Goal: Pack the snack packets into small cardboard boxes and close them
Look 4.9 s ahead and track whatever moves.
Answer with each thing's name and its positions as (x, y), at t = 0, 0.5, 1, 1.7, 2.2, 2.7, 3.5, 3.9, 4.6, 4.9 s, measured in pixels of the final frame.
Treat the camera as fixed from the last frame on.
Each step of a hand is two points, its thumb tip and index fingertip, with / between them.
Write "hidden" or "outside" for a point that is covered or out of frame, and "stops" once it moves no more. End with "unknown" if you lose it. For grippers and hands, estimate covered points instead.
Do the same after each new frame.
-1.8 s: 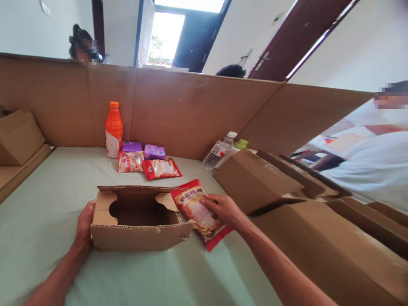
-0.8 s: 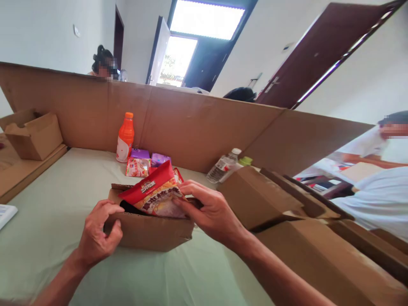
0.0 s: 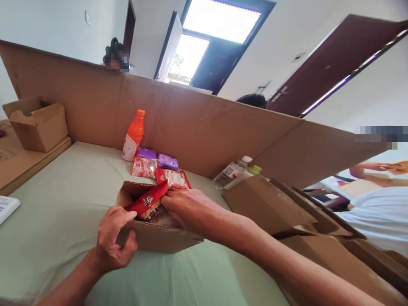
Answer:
small cardboard box: (159, 224) (154, 222) (156, 222) (161, 217) (160, 217) (161, 222) (162, 214) (161, 215) (155, 215) (157, 219)
red snack packet: (153, 207) (142, 212) (150, 218) (157, 215) (157, 215) (157, 215) (157, 215) hidden hidden hidden
left hand: (130, 228)/(139, 215) (133, 238)/(143, 226) (134, 240)/(145, 233) (132, 236)/(139, 228) (135, 235)/(141, 227) (138, 236)/(141, 230) (131, 223)/(130, 208) (126, 221)/(127, 206) (127, 218)/(134, 207) (125, 218)/(133, 208)
right hand: (172, 208)/(170, 214) (153, 216)/(151, 220) (158, 213)/(156, 220) (177, 207)/(170, 211) (185, 212)/(177, 207) (181, 203)/(177, 205) (199, 204)/(195, 189) (179, 198)/(172, 186) (171, 206)/(158, 192) (165, 240)/(153, 201)

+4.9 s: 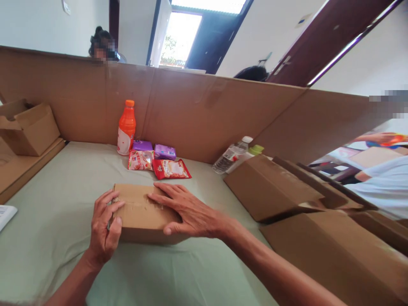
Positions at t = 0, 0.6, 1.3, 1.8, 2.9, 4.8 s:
small cardboard box: (149, 213) (198, 215) (238, 184) (245, 182) stops
left hand: (117, 216)/(125, 205) (122, 216)/(129, 204) (129, 217)/(134, 209) (136, 222)/(139, 216) (36, 131)/(32, 131) unknown
right hand: (159, 234)/(146, 196) (208, 228)/(198, 195) (238, 178)/(248, 173) (200, 190)/(199, 180) (152, 212)/(151, 203) (175, 168)/(170, 162)

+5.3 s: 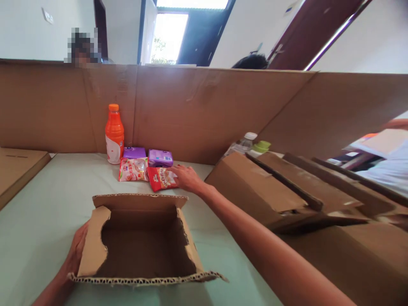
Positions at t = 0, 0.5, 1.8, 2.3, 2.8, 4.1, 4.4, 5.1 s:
small taped cardboard box: hidden (141, 244) (125, 258) (128, 259) (133, 253) (138, 235) (137, 238) (140, 253)
red and white snack packet: (164, 178) (196, 217) (139, 230) (128, 242) (132, 250) stops
pink jelly packet: (133, 170) (133, 170) (133, 170) (133, 170) (133, 170) (130, 177) (151, 194) (172, 190)
right hand: (175, 179)/(166, 173) (187, 208)/(185, 206) (167, 226)/(167, 242) (153, 243)/(156, 256) (147, 211)/(143, 219) (140, 175)/(141, 175) (158, 185)/(162, 173) (184, 192)/(187, 195)

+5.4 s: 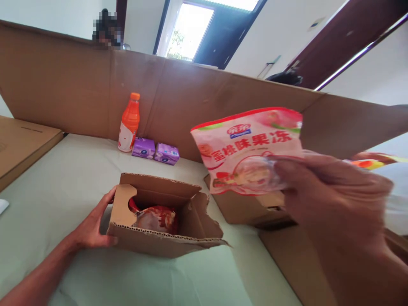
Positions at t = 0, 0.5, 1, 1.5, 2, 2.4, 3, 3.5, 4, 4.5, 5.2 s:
small taped cardboard box: (164, 217) (162, 219) (162, 219) (160, 218) (156, 222) (155, 221) (142, 219) (195, 240) (290, 277) (313, 272) (313, 272)
pink jelly packet: (249, 151) (150, 222) (153, 222) (153, 222) hidden hidden hidden hidden hidden hidden hidden
left hand: (120, 244)/(118, 187) (120, 243)/(118, 188) (120, 243)/(118, 190) (125, 246)/(125, 205) (117, 210)/(117, 185) (117, 216)/(124, 197) (116, 211)/(124, 196) (119, 215)/(123, 193) (136, 225)/(142, 212) (134, 227)/(138, 215) (142, 245)/(142, 222)
right hand: (271, 161)/(268, 158) (162, 222)/(152, 235) (163, 215)/(155, 213) (212, 261)/(204, 214) (197, 213)/(212, 184) (187, 229)/(178, 209) (163, 261)/(150, 201) (212, 263)/(202, 214) (316, 281)/(343, 265) (314, 263)/(344, 244) (188, 281)/(184, 254)

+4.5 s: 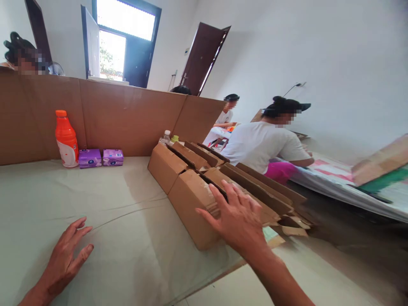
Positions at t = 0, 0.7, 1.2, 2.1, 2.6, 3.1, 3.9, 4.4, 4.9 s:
small taped cardboard box: (196, 208) (196, 208) (196, 208) (196, 208) (196, 208) (196, 208) (196, 208) (196, 208) (214, 202)
left hand: (88, 243)/(92, 229) (103, 257)/(100, 235) unknown
right hand: (201, 205)/(208, 187) (147, 266)/(141, 244) (150, 284)/(143, 260) (157, 283)/(148, 265) (86, 216)/(89, 202) outside outside/(136, 285) (250, 252)/(240, 243) (249, 226)/(240, 204)

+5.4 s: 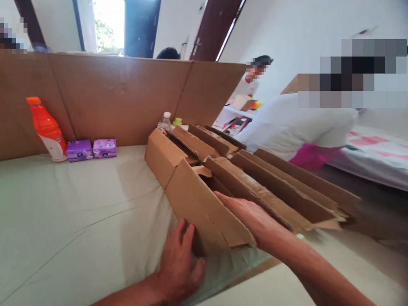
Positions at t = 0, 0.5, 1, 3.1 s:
small taped cardboard box: (207, 208) (205, 208) (200, 223) (200, 223)
pink jelly packet: (216, 188) (213, 182) (152, 178) (72, 163)
left hand: (199, 266)/(191, 226) (193, 260)/(189, 226) (148, 232)/(152, 212) (124, 219)/(127, 210)
right hand: (213, 212)/(205, 208) (225, 192)/(228, 200) (160, 168)/(165, 175) unknown

